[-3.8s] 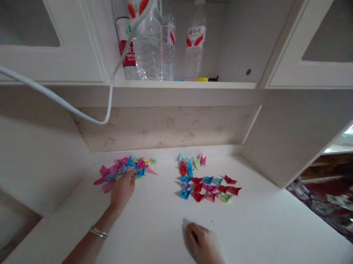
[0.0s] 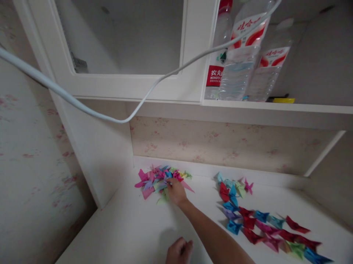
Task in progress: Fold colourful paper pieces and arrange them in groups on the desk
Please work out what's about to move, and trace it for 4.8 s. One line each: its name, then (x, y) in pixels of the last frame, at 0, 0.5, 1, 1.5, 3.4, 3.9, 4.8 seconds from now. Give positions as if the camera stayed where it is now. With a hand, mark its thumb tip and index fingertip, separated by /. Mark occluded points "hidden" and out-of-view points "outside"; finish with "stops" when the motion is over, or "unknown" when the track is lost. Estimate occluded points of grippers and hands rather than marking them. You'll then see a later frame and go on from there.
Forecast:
lavender paper crane: (162, 185) (209, 243) (211, 253) (211, 254) (260, 188) (258, 189) (263, 191)
left hand: (195, 238)/(186, 254) (204, 249)/(200, 243) (213, 262)/(209, 251) outside/(209, 254) (210, 256)/(211, 262) (209, 257)/(211, 263) outside
right hand: (171, 184)/(167, 182) (215, 240)/(212, 228) (219, 251)/(214, 245) (220, 255)/(213, 257) (260, 184)/(263, 187) (257, 182)/(258, 183) (259, 221)/(256, 222)

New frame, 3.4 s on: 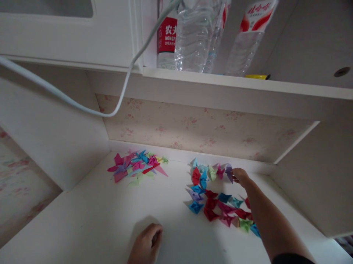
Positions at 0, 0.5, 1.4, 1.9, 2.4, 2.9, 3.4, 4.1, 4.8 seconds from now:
pink paper crane: hidden hidden hidden hidden (125, 169) (148, 177) (168, 246) (171, 244) (172, 244)
left hand: (163, 232)/(165, 236) (162, 233)/(164, 237) (161, 240)/(165, 244) (134, 189)/(136, 191) (135, 171)/(133, 174) (140, 180)/(143, 180) (167, 231)/(167, 239) (167, 237)/(171, 237) (169, 239)/(173, 240)
right hand: (229, 169)/(231, 172) (227, 168)/(228, 168) (212, 203)/(211, 204) (183, 252)/(178, 250) (182, 248)/(176, 247) (182, 235)/(180, 229) (172, 242)/(166, 240) (174, 239)/(167, 242) (176, 238)/(170, 243)

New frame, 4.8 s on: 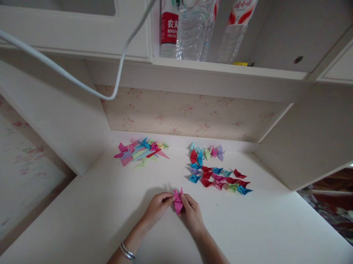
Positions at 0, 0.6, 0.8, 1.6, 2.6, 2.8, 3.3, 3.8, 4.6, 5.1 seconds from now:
pink paper crane: (178, 202) (179, 196) (187, 183) (207, 159) stops
left hand: (176, 197)/(179, 198) (177, 192)/(179, 194) (186, 181)/(187, 184) (209, 158)/(208, 161) (207, 158)/(207, 160) (207, 159)/(209, 160) (171, 202)/(172, 202) (154, 222)/(157, 222) (152, 225)/(156, 223) unknown
right hand: (181, 196)/(176, 201) (191, 201)/(186, 207) (211, 220)/(207, 225) (218, 217)/(213, 222) stops

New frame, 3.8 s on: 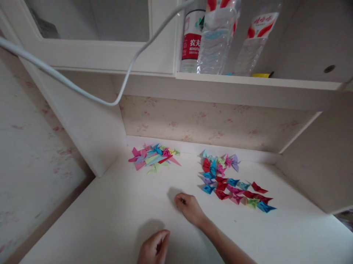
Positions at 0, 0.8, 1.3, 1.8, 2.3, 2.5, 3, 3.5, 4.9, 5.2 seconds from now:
small magenta paper crane: (167, 153) (167, 153) (165, 153) (170, 169) (197, 198) (203, 202) (232, 199) (274, 190) (273, 193) (271, 194)
right hand: (177, 199)/(174, 205) (163, 162)/(162, 160) (163, 158)/(163, 154) (172, 171)/(168, 170) (199, 200)/(197, 202) (209, 202)/(205, 205) (235, 203)/(233, 204) (280, 192)/(277, 191) (276, 191)/(271, 191) (274, 192)/(271, 192)

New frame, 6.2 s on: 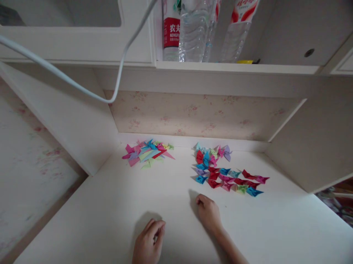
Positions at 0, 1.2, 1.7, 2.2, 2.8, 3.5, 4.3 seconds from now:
blue paper crane: (150, 144) (150, 144) (151, 143) (155, 156) (192, 195) stops
left hand: (165, 227)/(168, 226) (157, 148)/(158, 146) (155, 146)/(155, 146) (152, 158)/(152, 159) (187, 194)/(187, 198) (186, 195)/(186, 201) (186, 196)/(186, 197)
right hand: (204, 204)/(199, 205) (201, 201)/(194, 201) (202, 201)/(194, 200) (201, 202)/(195, 203) (200, 197)/(197, 193) (200, 197)/(197, 201) (202, 197)/(198, 200)

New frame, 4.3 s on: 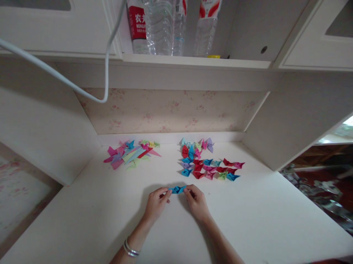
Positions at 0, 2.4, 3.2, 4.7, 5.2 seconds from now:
blue paper crane: (178, 190) (240, 173) stops
pale green paper crane: (143, 143) (143, 143) (143, 143) (142, 141) (149, 157)
left hand: (171, 190)/(172, 192) (227, 167)/(227, 168) (159, 184)/(156, 192) (157, 183)/(158, 188) (151, 177)/(151, 183)
right hand: (186, 189)/(183, 192) (186, 205)/(184, 206) (179, 201)/(179, 207) (142, 140)/(143, 141) (149, 155)/(148, 158)

